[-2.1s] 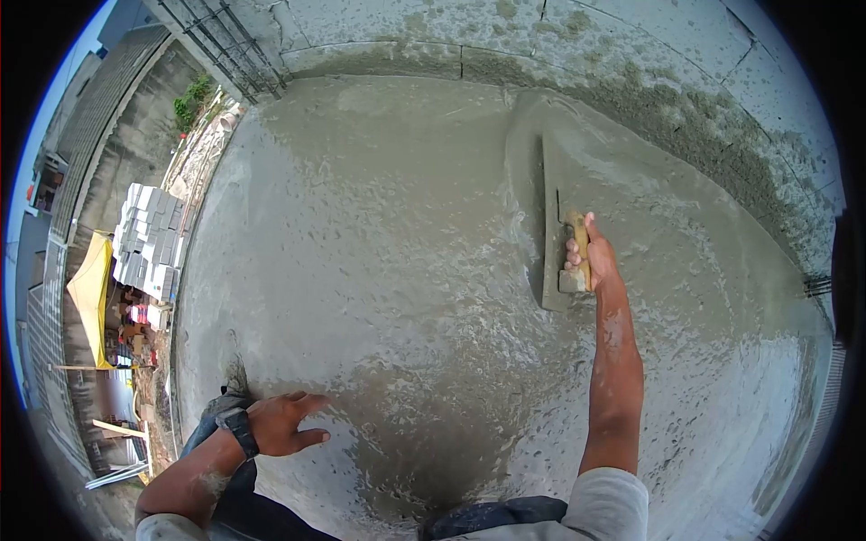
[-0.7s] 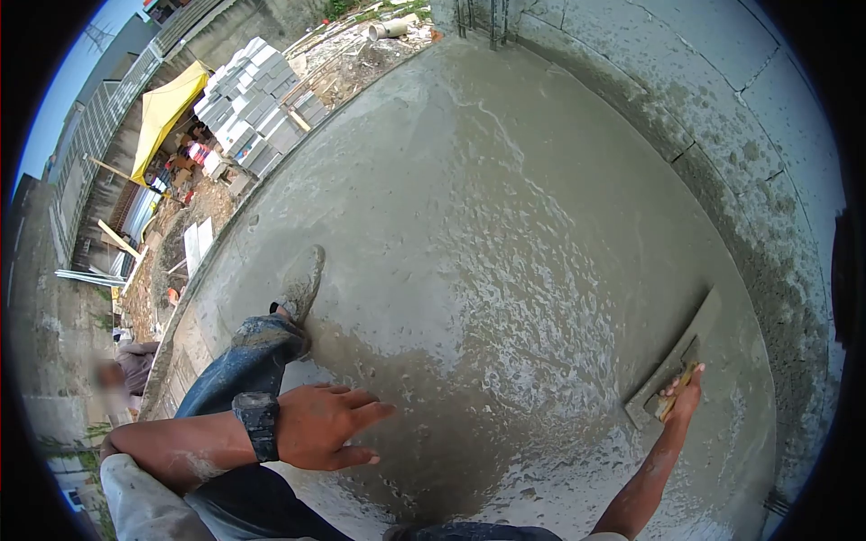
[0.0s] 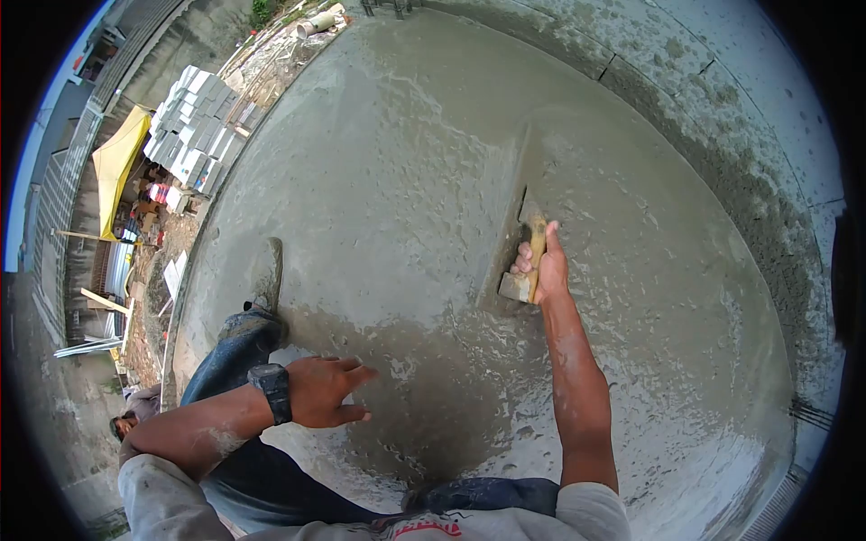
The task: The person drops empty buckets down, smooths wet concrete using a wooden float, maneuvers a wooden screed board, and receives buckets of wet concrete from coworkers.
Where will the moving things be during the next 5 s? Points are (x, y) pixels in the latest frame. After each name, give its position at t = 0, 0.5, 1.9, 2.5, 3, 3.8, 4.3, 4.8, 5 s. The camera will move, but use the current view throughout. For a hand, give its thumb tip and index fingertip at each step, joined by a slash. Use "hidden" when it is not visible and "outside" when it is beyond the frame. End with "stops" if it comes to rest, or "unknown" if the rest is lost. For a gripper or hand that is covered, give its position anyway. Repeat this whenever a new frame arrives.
concrete float with wooden handle: (521, 225) (661, 438) (709, 414) (717, 344) (675, 384) (505, 245) (427, 181) (386, 157) (480, 190)
left hand: (366, 414)/(372, 371) (372, 406)/(385, 369) (383, 372)/(380, 335) (406, 399)/(404, 359) (396, 335)/(401, 290) (284, 341)/(292, 299) (278, 307)/(285, 276) (301, 272)/(307, 237) (321, 287)/(327, 253)
right hand: (560, 224)/(530, 233) (671, 461)/(656, 453) (722, 419)/(708, 418) (734, 355)/(721, 354) (694, 393)/(676, 394) (543, 256)/(512, 256) (446, 189)/(428, 197) (368, 189)/(400, 186) (447, 220)/(478, 226)

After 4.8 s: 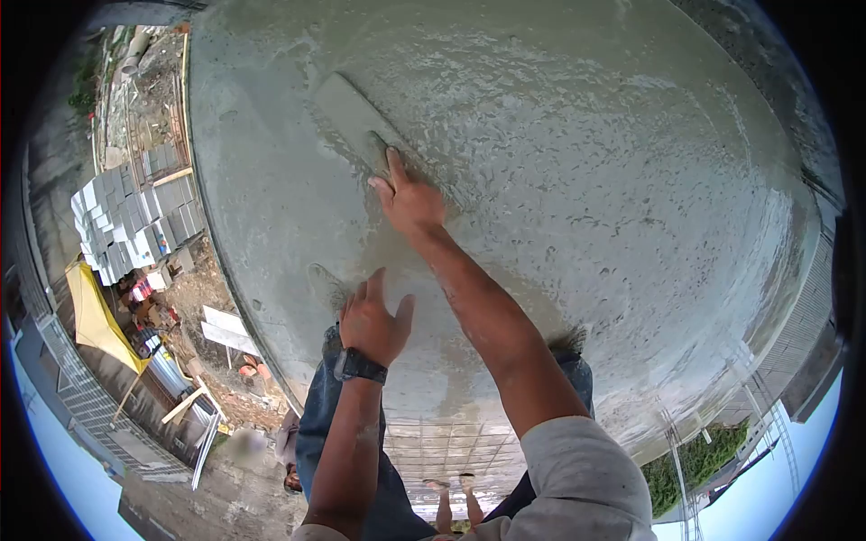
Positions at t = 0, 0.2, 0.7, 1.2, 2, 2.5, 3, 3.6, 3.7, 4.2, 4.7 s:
concrete float with wooden handle: (371, 133) (487, 114) (692, 292) (692, 392) (760, 368) (755, 347) (781, 308) (774, 188) (772, 173) (770, 144) (790, 182)
left hand: (405, 300)/(381, 269) (429, 297)/(407, 267) (525, 386)/(511, 366) (711, 390)/(714, 368) (556, 495)/(535, 494) (705, 438)/(695, 432) (765, 376)/(762, 367) (753, 305)/(743, 300) (758, 296)/(748, 291) (774, 270)/(769, 259) (780, 249)/(780, 233)
right hand: (382, 176)/(403, 149) (479, 163)/(501, 145) (687, 305)/(680, 303) (692, 396)/(688, 395) (752, 387)/(744, 383) (756, 353)/(751, 352) (781, 317)/(776, 311) (771, 214)/(770, 198) (770, 194)/(769, 179) (769, 153)/(768, 144) (787, 188)/(786, 184)

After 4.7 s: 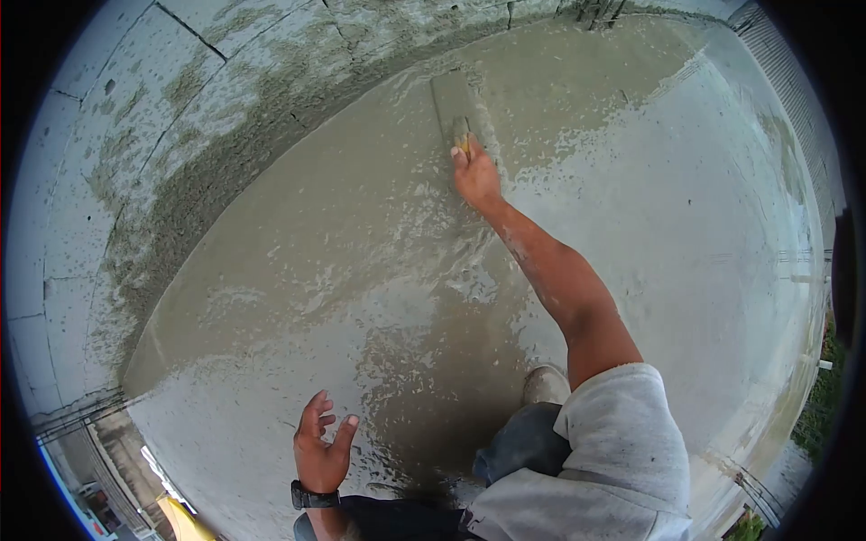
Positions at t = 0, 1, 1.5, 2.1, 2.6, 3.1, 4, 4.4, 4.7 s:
concrete float with wooden handle: (460, 128) (629, 113) (547, 131) (462, 138) (273, 278) (221, 403) (309, 451) (457, 303) (645, 313)
left hand: (354, 423)/(322, 397) (474, 379)/(439, 342) (440, 401)/(404, 374) (377, 438)/(340, 410) (276, 485)/(240, 460) (275, 513)/(244, 486) (453, 536)/(446, 524) (499, 535)/(484, 523) (505, 535)/(491, 520)
right hand: (459, 153)/(469, 142) (643, 108)/(631, 114) (588, 123)/(578, 135) (495, 113)/(492, 133) (275, 258)/(284, 268) (223, 393)/(232, 395) (313, 483)/(309, 460) (461, 343)/(473, 318) (659, 315)/(651, 322)

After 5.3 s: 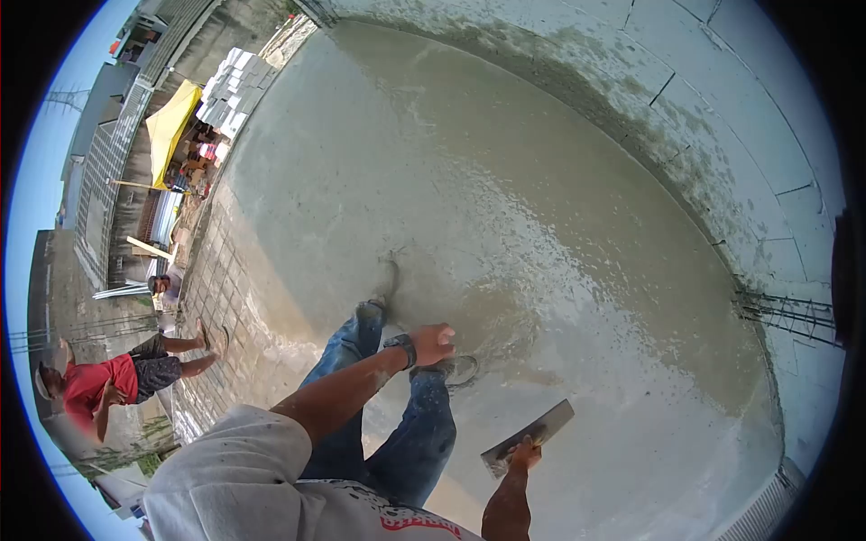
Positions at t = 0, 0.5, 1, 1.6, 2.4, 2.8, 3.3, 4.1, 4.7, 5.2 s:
concrete float with wooden handle: (528, 438) (522, 371) (439, 331) (323, 251) (221, 189) (180, 237) (168, 301) (181, 376) (170, 402) (164, 405)
left hand: (452, 349)/(450, 333) (330, 341)/(335, 334) (224, 355)/(229, 355) (184, 345)/(186, 344) (163, 342)/(169, 347) (184, 394)/(191, 400) (180, 435)/(188, 439) (178, 454)/(184, 458) (201, 482)/(204, 482) (194, 470)/(196, 469)
right hand: (528, 435)/(526, 440) (498, 372)/(502, 380) (362, 324)/(373, 332) (241, 248)/(254, 254) (178, 200)/(186, 195) (154, 260)/(160, 247) (154, 323)/(154, 317) (162, 392)/(164, 386) (159, 417)/(161, 414) (151, 416)/(152, 414)

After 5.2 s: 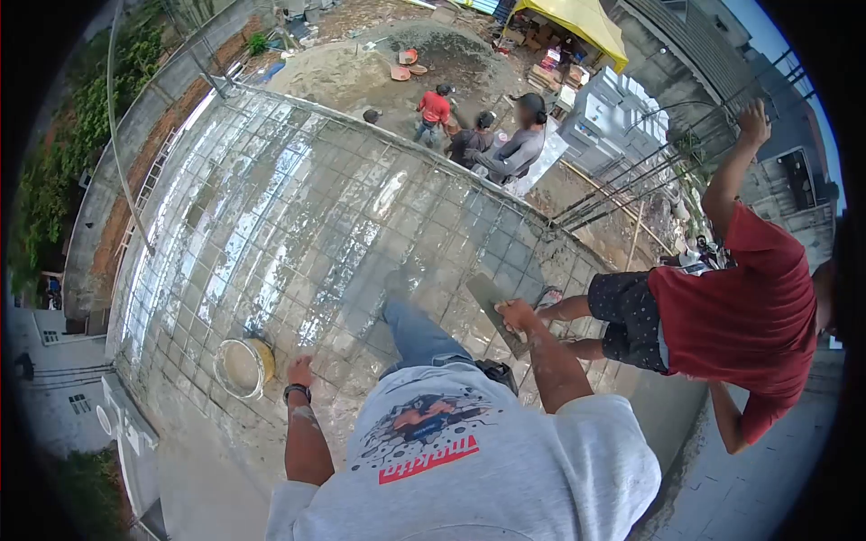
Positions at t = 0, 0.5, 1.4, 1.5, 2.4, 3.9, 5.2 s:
concrete float with wooden handle: (498, 314) (436, 227) (333, 143) (326, 141) (235, 147) stops
long wooden screed board: (112, 128) (112, 128) (112, 128) (112, 128) hidden (140, 64) (139, 50)
left hand: (317, 369)/(313, 363) (258, 275)/(259, 268) (183, 170)/(185, 174) (182, 175)/(183, 181) (200, 186)/(203, 198) (113, 221)/(116, 228) (96, 217)/(97, 223)
right hand: (496, 309)/(505, 319) (434, 192)/(439, 197) (300, 114)/(309, 117) (300, 120)/(303, 121) (238, 156)/(242, 154) (111, 44)/(115, 45) (102, 45)/(105, 50)

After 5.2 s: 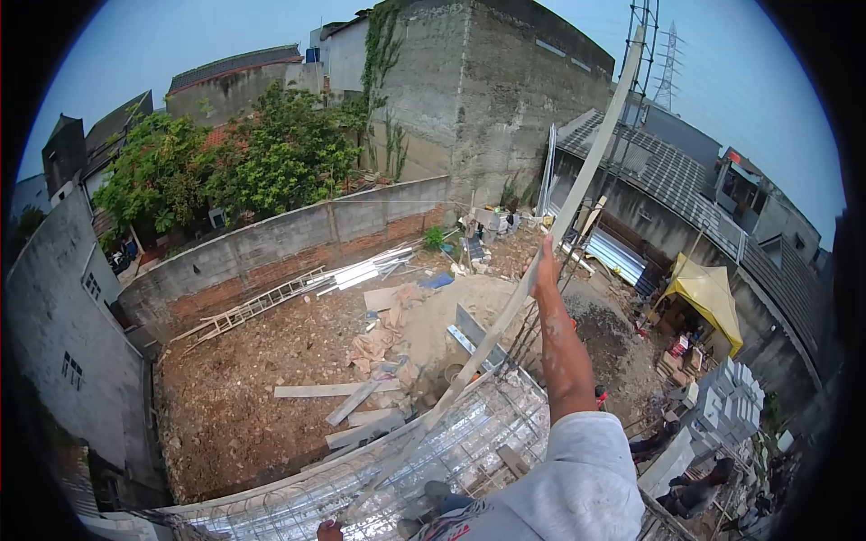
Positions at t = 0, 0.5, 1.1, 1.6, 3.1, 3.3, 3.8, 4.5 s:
long wooden screed board: (525, 288) (521, 291) (449, 399) (461, 381) (499, 343) (500, 362) (530, 389) (585, 420)
left hand: (339, 519)/(331, 521) (434, 458)/(406, 436) (430, 437)/(425, 429) (424, 450)/(421, 441) (359, 530)/(357, 522) (351, 539)/(349, 531) (354, 540)/(348, 534) (516, 493)/(514, 480)
right hand: (549, 236)/(534, 250) (565, 223)/(544, 239) (566, 213)/(544, 231) (545, 233)/(537, 244) (463, 365)/(466, 367) (464, 385)/(467, 379) (484, 418)/(496, 421) (525, 463)/(526, 469)

